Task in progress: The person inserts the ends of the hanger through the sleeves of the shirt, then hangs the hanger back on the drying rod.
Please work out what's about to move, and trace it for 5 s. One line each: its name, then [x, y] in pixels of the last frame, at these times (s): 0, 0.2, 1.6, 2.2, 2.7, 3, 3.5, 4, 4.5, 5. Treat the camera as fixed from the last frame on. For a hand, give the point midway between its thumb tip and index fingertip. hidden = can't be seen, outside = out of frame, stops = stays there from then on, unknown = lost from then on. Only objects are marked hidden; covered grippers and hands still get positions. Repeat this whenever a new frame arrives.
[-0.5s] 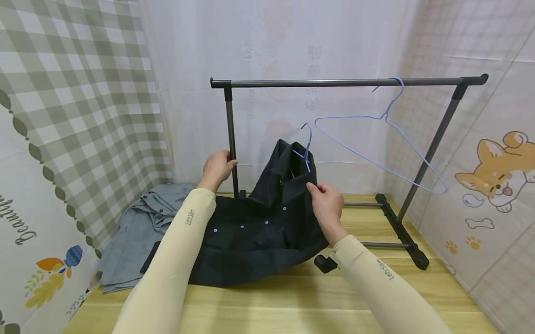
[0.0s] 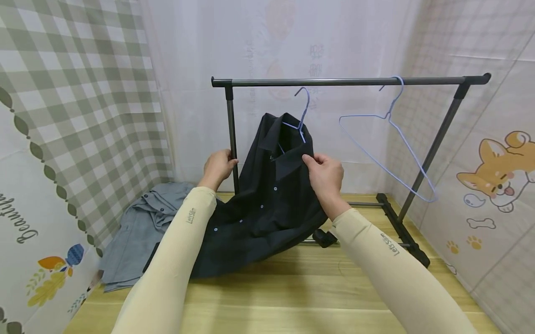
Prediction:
black shirt on a blue hanger: [263, 204] [267, 199] [285, 199] [282, 220] [282, 236] [282, 239] [297, 238] [315, 232] [373, 212] [390, 192]
right hand: [311, 157] [314, 151] [351, 144] [358, 174] [352, 202] [356, 215] [382, 216] [408, 205] [443, 187] [468, 154]

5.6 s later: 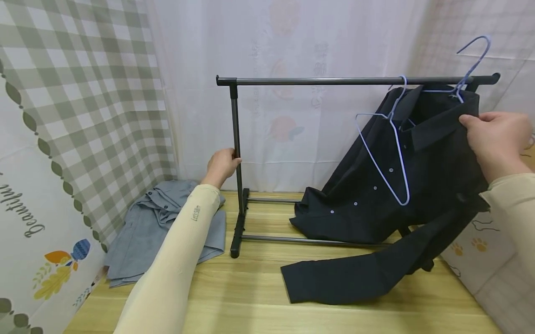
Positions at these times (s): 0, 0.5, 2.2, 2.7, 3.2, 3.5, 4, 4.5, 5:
black shirt on a blue hanger: [405, 181] [406, 195] hidden [410, 197] stops
right hand: [481, 115] [461, 137] unknown

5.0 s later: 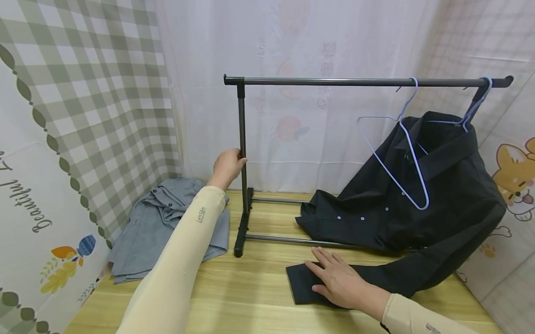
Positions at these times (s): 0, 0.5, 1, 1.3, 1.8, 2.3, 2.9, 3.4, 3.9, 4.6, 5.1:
gray shirt: [161, 227] [161, 227] [161, 227] [161, 227] [161, 227] [161, 227] [161, 227] [180, 215] [182, 219] [216, 225] [258, 222]
left hand: [249, 161] [233, 193] [204, 201] [196, 201] [190, 203] [187, 203] [192, 202] [194, 217] [193, 204] [228, 196] [279, 188]
right hand: [314, 276] [285, 268] [258, 258] [243, 246] [222, 237] [214, 234] [210, 238] [216, 249] [224, 235] [261, 217] [298, 197]

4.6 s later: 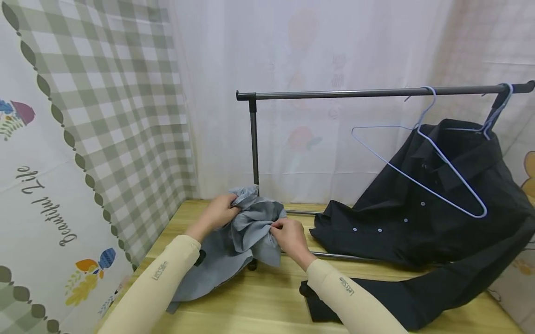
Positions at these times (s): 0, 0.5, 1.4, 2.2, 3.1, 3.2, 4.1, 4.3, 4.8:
gray shirt: [234, 241] [273, 238] [298, 240] [299, 242] [292, 241] [291, 241] [291, 236] [291, 230] [297, 228]
left hand: [242, 209] [292, 200] [304, 231] [287, 221] [275, 213] [275, 214] [284, 198] [279, 186] [283, 197]
right hand: [275, 230] [312, 208] [330, 226] [351, 234] [329, 229] [328, 230] [314, 217] [321, 202] [344, 185]

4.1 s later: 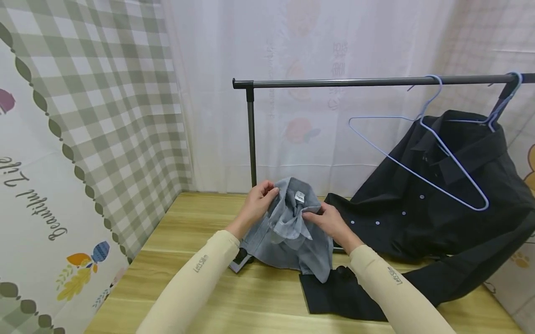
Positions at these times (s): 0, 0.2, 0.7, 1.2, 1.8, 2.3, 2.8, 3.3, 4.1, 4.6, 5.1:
gray shirt: [289, 231] [290, 225] [297, 223] [297, 226] [288, 240] stops
light blue wire hanger: [420, 144] [420, 144] [420, 144] [420, 144] [420, 144] [420, 144] [420, 144] [420, 144] [407, 141] [406, 128] [364, 175]
left hand: [282, 191] [277, 179] [281, 190] [267, 198] [257, 228] [263, 225] stops
right hand: [312, 210] [320, 195] [344, 177] [358, 187] [334, 228] [336, 219] [350, 185] [407, 137] [433, 133] [430, 130] [390, 175]

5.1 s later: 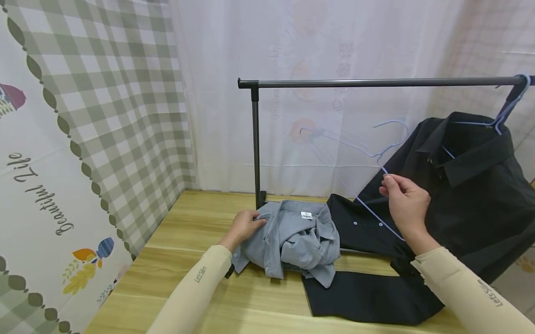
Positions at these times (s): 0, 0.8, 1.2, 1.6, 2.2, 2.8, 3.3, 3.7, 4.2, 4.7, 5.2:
light blue wire hanger: [368, 176] [351, 218] [347, 223] [340, 220] [329, 217] [318, 216] [307, 216] [303, 218] [298, 219] [296, 219] [308, 225]
left hand: [264, 224] [264, 221] [263, 220] [263, 216] [269, 211] [275, 211] [276, 212] [277, 212] [282, 211] [287, 212] [293, 214]
right hand: [395, 176] [380, 211] [374, 215] [369, 213] [356, 209] [343, 205] [331, 204] [326, 205] [320, 205] [315, 205] [308, 214]

